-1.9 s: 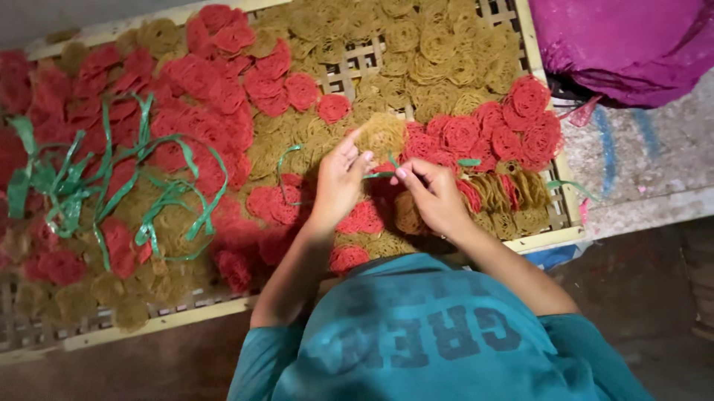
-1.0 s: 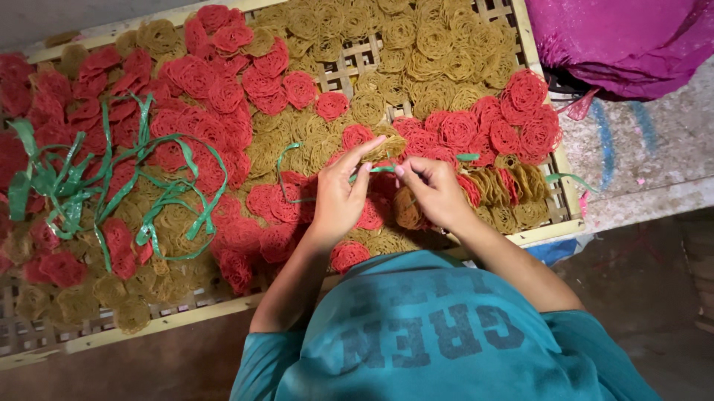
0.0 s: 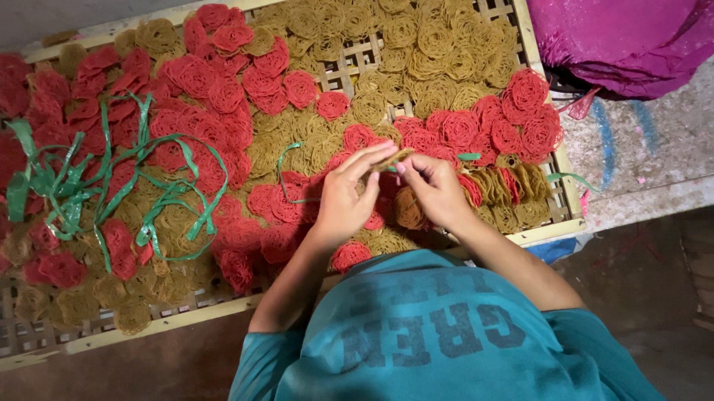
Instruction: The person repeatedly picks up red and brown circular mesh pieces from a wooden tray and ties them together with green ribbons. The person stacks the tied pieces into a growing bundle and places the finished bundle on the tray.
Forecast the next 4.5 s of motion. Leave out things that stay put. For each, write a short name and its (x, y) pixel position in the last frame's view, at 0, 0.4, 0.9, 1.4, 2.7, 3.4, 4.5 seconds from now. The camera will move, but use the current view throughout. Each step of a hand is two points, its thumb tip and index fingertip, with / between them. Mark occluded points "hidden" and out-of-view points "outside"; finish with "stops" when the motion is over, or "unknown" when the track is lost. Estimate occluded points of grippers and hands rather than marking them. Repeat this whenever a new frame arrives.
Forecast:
brown mesh disc: (393, 158) (390, 194) hidden hidden hidden hidden hidden
brown mesh disc: (368, 108) (368, 108) (368, 108) (377, 102) (362, 162) (376, 172) hidden
left hand: (374, 175)/(393, 148) (382, 192)/(390, 183) (405, 165)/(414, 159) (382, 105)/(377, 90) (350, 172)/(349, 160) (361, 185)/(371, 173) (376, 104)/(369, 80)
right hand: (399, 166)/(400, 180) (395, 194)/(386, 190) (415, 169)/(398, 156) (407, 192)/(398, 200) (378, 173)/(378, 176) (385, 173)/(385, 174) (423, 174)/(414, 187)

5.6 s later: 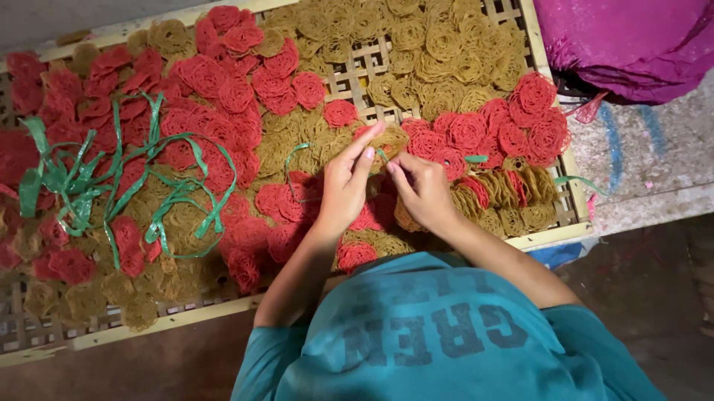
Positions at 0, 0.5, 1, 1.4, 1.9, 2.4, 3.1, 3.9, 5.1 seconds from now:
green ribbon with threaded mesh stack: (407, 214) (407, 215) (403, 215) (408, 212) (413, 200) (404, 207) (405, 210) (412, 209) (396, 209)
brown mesh disc: (387, 143) (391, 150) (390, 180) (406, 208) hidden hidden hidden hidden hidden
brown mesh disc: hidden hidden hidden hidden (380, 78) (382, 145) (396, 166) hidden hidden
left hand: (371, 150)/(379, 125) (380, 158)/(389, 132) (381, 178)/(390, 165) (403, 185)/(416, 179) (389, 84)/(379, 64) (372, 156)/(376, 123) (390, 181)/(397, 151) (367, 146)/(372, 111) (377, 172)/(380, 150)
right hand: (390, 165)/(394, 169) (393, 168)/(399, 169) (395, 184)/(389, 173) (419, 188)/(409, 183) (419, 183)/(410, 187) (398, 165)/(396, 172) (398, 170)/(393, 177) (432, 187)/(417, 200) (392, 170)/(401, 176)

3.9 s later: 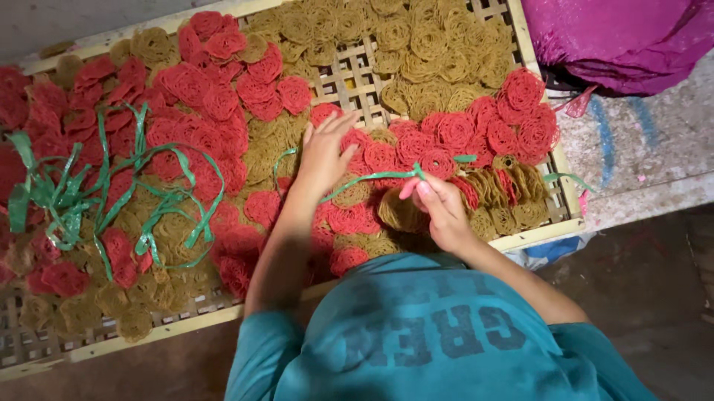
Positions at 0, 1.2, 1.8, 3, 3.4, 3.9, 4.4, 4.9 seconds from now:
green ribbon with threaded mesh stack: (402, 208) (386, 208) (390, 213) (390, 208) (391, 206) (386, 205) (386, 206) (391, 208)
red mesh disc: hidden (373, 159) (389, 183) hidden hidden hidden hidden hidden
left hand: (356, 146)/(360, 111) (365, 173)/(367, 150) (369, 174)/(378, 168) (357, 166)/(373, 141) (364, 170)/(371, 138) (363, 170)/(366, 138) (366, 174)/(369, 141) (358, 169)/(367, 139)
right hand: (421, 186)/(407, 199) (381, 170)/(390, 175) (405, 184)/(395, 156) (386, 176)/(392, 186) (389, 174)/(399, 185) (380, 184)/(389, 188) (378, 183)/(389, 186) (383, 180)/(392, 190)

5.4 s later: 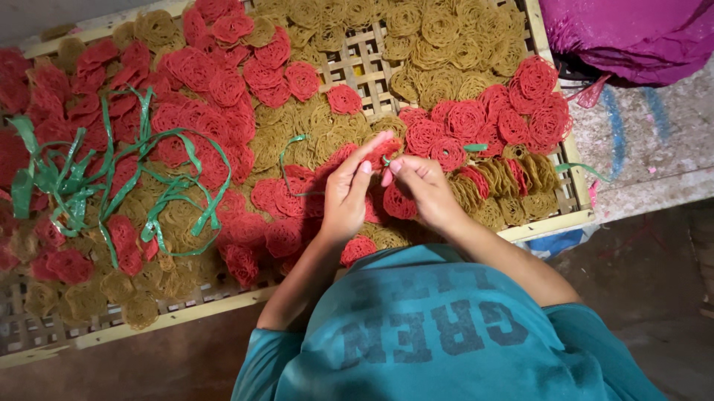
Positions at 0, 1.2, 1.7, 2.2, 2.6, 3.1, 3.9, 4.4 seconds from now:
green ribbon with threaded mesh stack: (399, 202) (396, 202) (394, 203) (402, 201) (402, 187) (400, 200) stops
red mesh disc: (383, 151) (387, 158) (396, 173) (398, 198) hidden hidden hidden hidden
red mesh disc: (301, 80) (301, 80) (301, 80) (301, 80) (299, 68) (369, 129) (378, 153) (385, 169)
left hand: (368, 161)/(383, 135) (374, 172)/(385, 143) (377, 176)/(386, 167) (381, 193)/(392, 191) (291, 94)/(307, 60) (349, 132)/(364, 135) (369, 161)/(377, 134) (369, 173)/(386, 157)
right hand: (395, 165)/(386, 183) (395, 166)/(386, 182) (395, 179)/(380, 176) (422, 183)/(410, 167) (413, 169)/(406, 181) (393, 168)/(389, 178) (393, 168)/(396, 172) (392, 177)/(394, 177)

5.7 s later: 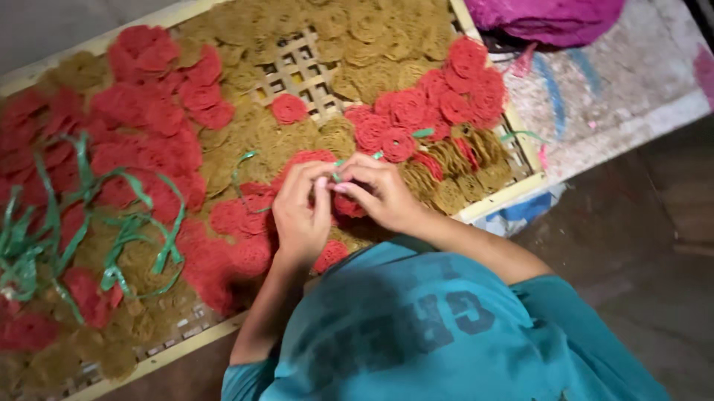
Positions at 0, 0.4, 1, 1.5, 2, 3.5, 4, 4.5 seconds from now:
green ribbon with threaded mesh stack: (348, 202) (370, 191) (328, 207) (333, 198) (326, 206) (301, 216) (311, 209) (308, 215)
red mesh disc: (347, 200) (357, 190) hidden hidden hidden hidden hidden hidden
brown mesh disc: hidden hidden hidden hidden (269, 172) (297, 211) hidden hidden
brown mesh disc: hidden hidden hidden hidden hidden hidden (174, 182) (255, 170)
left hand: (329, 182)/(328, 169) (327, 191)/(336, 191) (319, 206)/(321, 201) (247, 185)/(250, 169) (250, 174)/(257, 159) (274, 200)/(279, 192) (186, 189)/(180, 179) (236, 184)/(238, 185)
right hand: (340, 187)/(337, 182) (411, 129)/(403, 110) (322, 201)/(310, 195) (337, 160)/(332, 165) (302, 181)/(295, 175) (313, 186)/(296, 166) (312, 182)/(309, 193) (285, 190)/(289, 192)

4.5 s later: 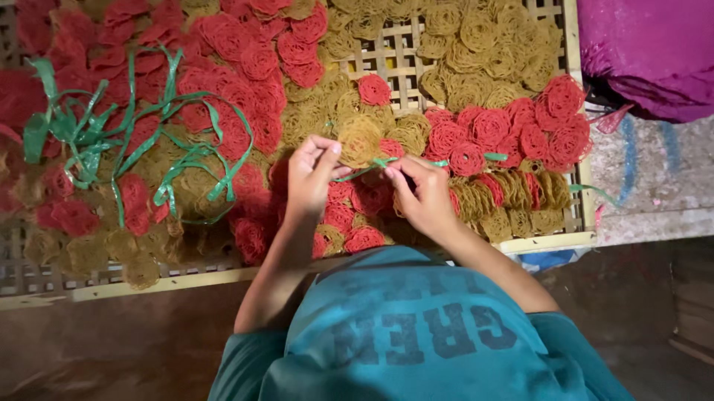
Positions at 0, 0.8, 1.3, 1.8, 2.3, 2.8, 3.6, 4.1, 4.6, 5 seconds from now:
brown mesh disc: (358, 140) (382, 152) (387, 161) (390, 171) hidden hidden hidden hidden hidden hidden
brown mesh disc: hidden hidden hidden hidden hidden hidden (364, 143) (384, 157) (393, 184) (397, 186)
left hand: (336, 147)/(336, 149) (364, 160)/(361, 159) (371, 170)/(373, 168) (373, 171)/(383, 167) (294, 127)/(293, 103) (282, 118)/(287, 106) (347, 153)/(347, 145) (369, 164)/(370, 152) (385, 183)/(394, 171) (382, 179)/(387, 174)
right hand: (390, 170)/(390, 173) (387, 173)/(391, 175) (389, 172)/(392, 170) (415, 170)/(409, 158) (412, 174)/(408, 188) (395, 173)/(392, 182) (389, 168)/(388, 173) (389, 165)/(394, 171) (400, 189)/(396, 187) (419, 178)/(417, 156)

